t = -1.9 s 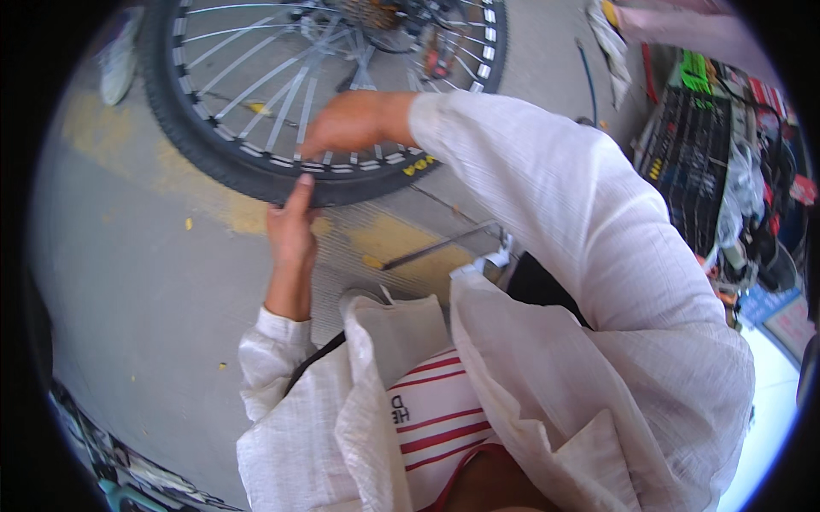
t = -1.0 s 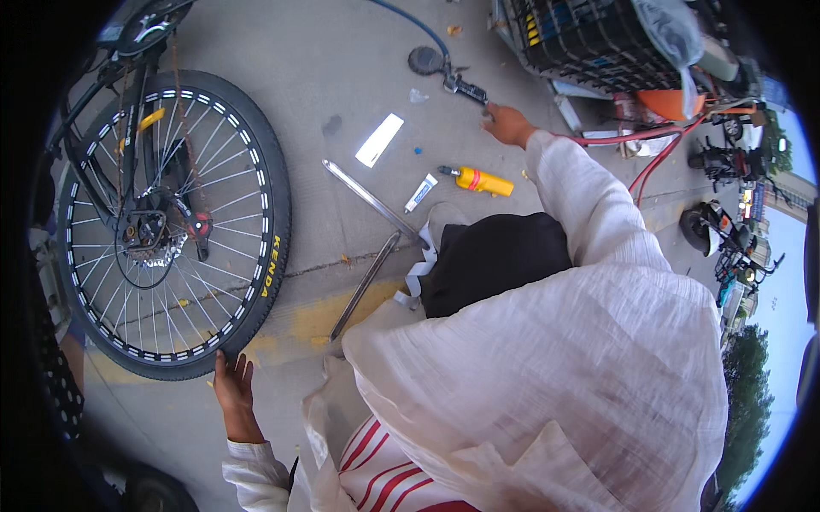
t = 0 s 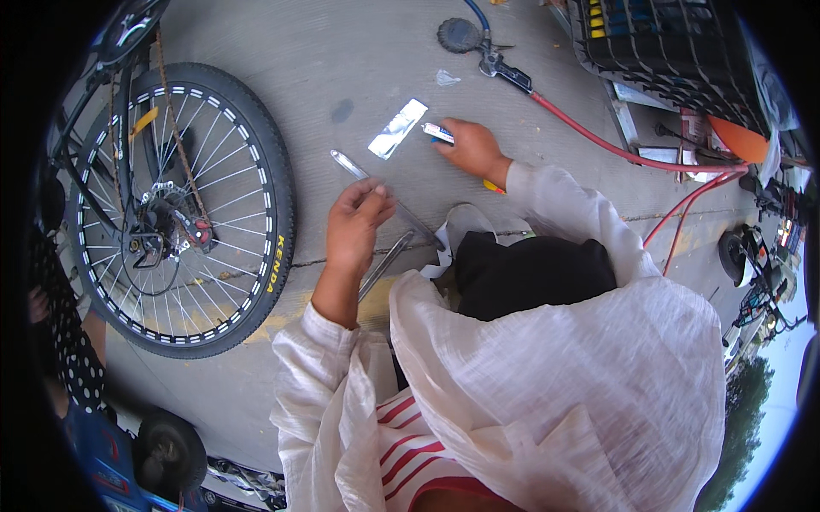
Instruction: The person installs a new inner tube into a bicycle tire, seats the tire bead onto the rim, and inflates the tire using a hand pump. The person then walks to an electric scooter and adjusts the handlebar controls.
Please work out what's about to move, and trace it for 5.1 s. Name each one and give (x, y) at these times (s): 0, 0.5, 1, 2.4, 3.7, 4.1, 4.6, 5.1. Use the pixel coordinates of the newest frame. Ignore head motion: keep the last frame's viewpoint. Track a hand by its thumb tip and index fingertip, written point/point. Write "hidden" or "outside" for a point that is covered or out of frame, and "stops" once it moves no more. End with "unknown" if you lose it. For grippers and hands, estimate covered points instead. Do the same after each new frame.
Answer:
tire inflator gun with gauge and blue hose: (491, 64) (491, 64) (491, 64) (491, 64) (252, 361) (231, 386) (236, 334) (224, 306)
small white and blue glue tube: (438, 133) (369, 147) (350, 170) (394, 136) hidden hidden (418, 132) (418, 132)
small blue tube cap: (390, 150) (332, 165) (336, 175) (374, 139) hidden hidden hidden hidden
left hand: (381, 189)/(383, 185) (320, 169)/(332, 164) (322, 176)/(330, 172) (344, 160)/(345, 155) (237, 349)/(251, 343) (204, 362)/(183, 361) (214, 330)/(220, 327) (237, 331)/(252, 326)
right hand: (437, 148)/(439, 137) (367, 171)/(363, 141) (361, 186)/(354, 159) (393, 144)/(394, 145) (244, 389)/(246, 358) (198, 345)/(194, 338) (219, 331)/(222, 321) (204, 301)/(209, 296)

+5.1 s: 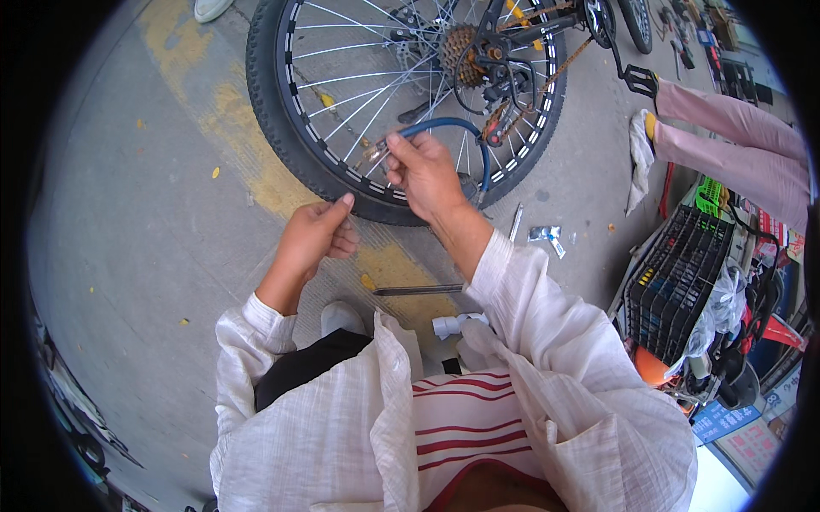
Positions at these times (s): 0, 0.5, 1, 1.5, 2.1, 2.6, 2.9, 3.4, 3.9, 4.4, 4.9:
tire inflator gun with gauge and blue hose: (471, 192) (459, 184) (461, 144) (450, 149) (469, 219) (493, 206) (468, 221) stops
left hand: (354, 197)/(348, 210) (345, 183)/(341, 177) (353, 182)/(352, 177) (355, 183)/(352, 172) (347, 174)/(350, 173) (346, 172)/(347, 169) (348, 172)/(347, 168) (347, 173)/(346, 169) (345, 172)/(346, 165) (347, 171)/(346, 164) (354, 166)/(337, 142)
right hand: (391, 139)/(387, 142) (373, 135)/(389, 148) (383, 133)/(398, 147) (362, 136)/(380, 158) (477, 239)/(505, 217) (495, 238)/(505, 207) (474, 252)/(481, 220) stops

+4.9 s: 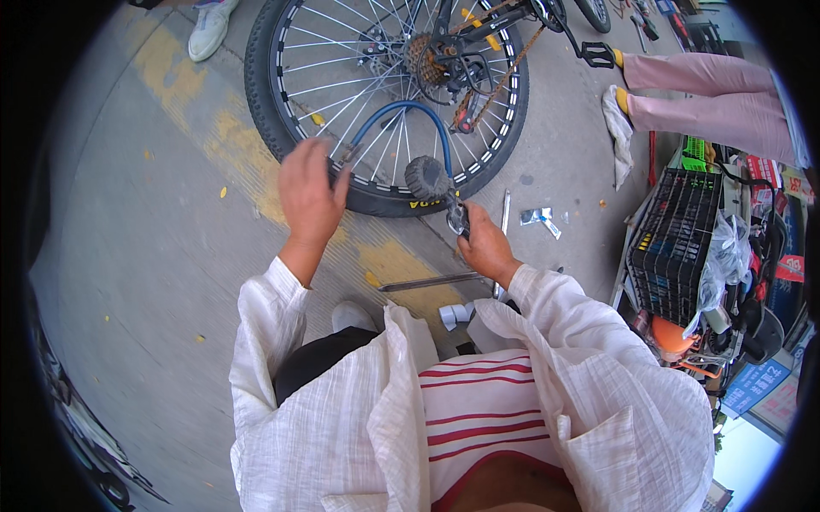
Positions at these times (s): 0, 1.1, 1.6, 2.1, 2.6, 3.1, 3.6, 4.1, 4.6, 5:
left hand: (342, 163)/(324, 142) (343, 151)/(342, 147) stops

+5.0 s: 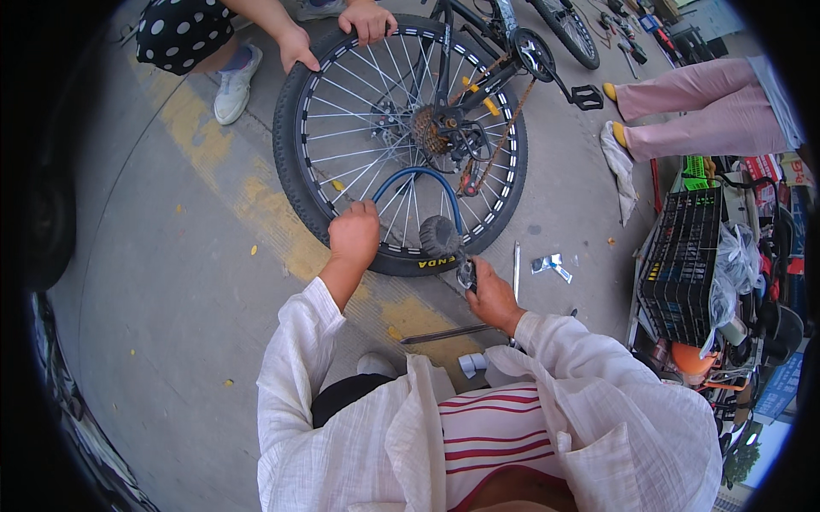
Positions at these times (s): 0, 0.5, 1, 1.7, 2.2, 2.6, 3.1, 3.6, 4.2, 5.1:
tire inflator gun with gauge and blue hose: (463, 259) (464, 257) (460, 255) (458, 257) (454, 258) (455, 256) (487, 275) (627, 239) (677, 148) (688, 128)
left hand: (366, 217)/(365, 212) (342, 205)/(320, 191) (319, 204)/(321, 204) (376, 213)/(365, 206) (380, 210)/(362, 211) (376, 208)/(357, 209) (363, 208)/(358, 205) (526, 190)/(520, 169) (523, 255)/(520, 254) (456, 302)/(451, 299)
right hand: (470, 290)/(474, 259) (471, 291)/(476, 252) (469, 289)/(474, 250) (467, 290)/(472, 259) (464, 292)/(469, 262) (461, 290)/(468, 262) (506, 305)/(502, 265) (608, 262)/(618, 237) (664, 162)/(676, 156) (679, 136)/(682, 132)

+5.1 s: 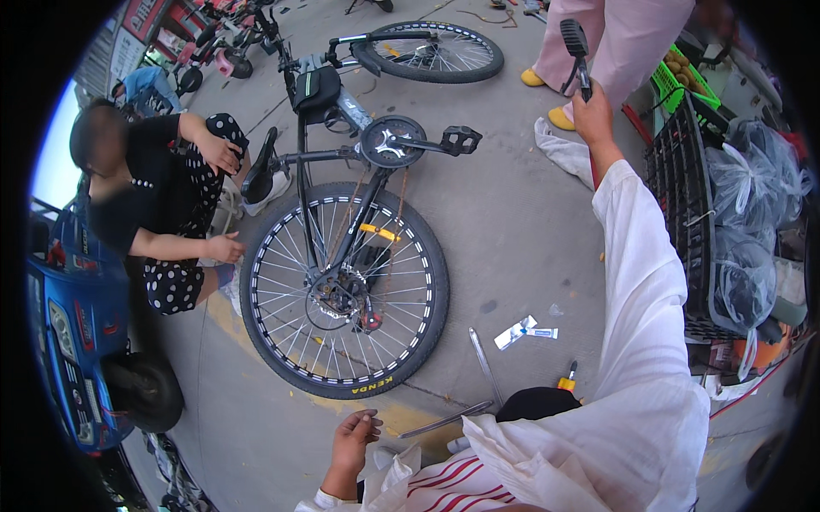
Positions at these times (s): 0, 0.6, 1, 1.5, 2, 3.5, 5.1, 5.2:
small white and blue glue tube: (543, 333) (543, 333) (531, 330) (519, 324) (598, 363) hidden hidden hidden
small blue tube cap: hidden (522, 330) (524, 329) (561, 344) (597, 358) hidden hidden hidden
silver foil patch strip: (515, 333) (515, 333) (515, 333) (508, 334) hidden (544, 309) outside outside
yellow handheld rotary grinder: (566, 383) (566, 383) (566, 383) (566, 383) (566, 383) (505, 350) outside hidden
left hand: (368, 417)/(376, 412) (366, 428)/(374, 425) (382, 424)/(390, 423) (392, 423)/(398, 422) (388, 422)/(394, 421) (290, 425)/(298, 416) (129, 504)/(133, 479) unknown
right hand: (578, 89)/(582, 79) (568, 113)/(578, 97) (533, 335)/(536, 322) (522, 324)/(521, 319) (581, 365)/(589, 365) (529, 315)/(532, 295) outside/(627, 510) outside

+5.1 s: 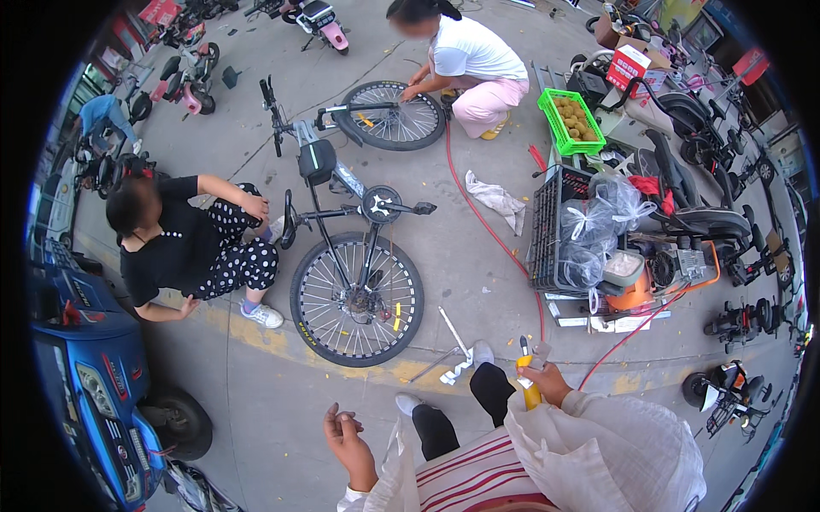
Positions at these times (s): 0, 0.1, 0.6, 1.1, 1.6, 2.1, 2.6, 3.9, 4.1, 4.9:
silver foil patch strip: (530, 369) (534, 371) (548, 382) (521, 393) (522, 403) (532, 405) (548, 392) (466, 427) (436, 440) (339, 405)
yellow handheld rotary grinder: (528, 381) (531, 381) (548, 396) (516, 420) (518, 428) (536, 414) (550, 401) (472, 443) (440, 456) (331, 416)
left hand: (343, 418)/(335, 407) (307, 429)/(299, 416) unknown
right hand: (523, 370)/(527, 369) (526, 371)/(529, 369) (541, 379)/(544, 371) (506, 403)/(509, 389) (508, 408)/(509, 396) (531, 397)/(533, 389) (544, 381)/(541, 374) (457, 421)/(469, 405) (425, 435)/(439, 419) (317, 398)/(353, 385)

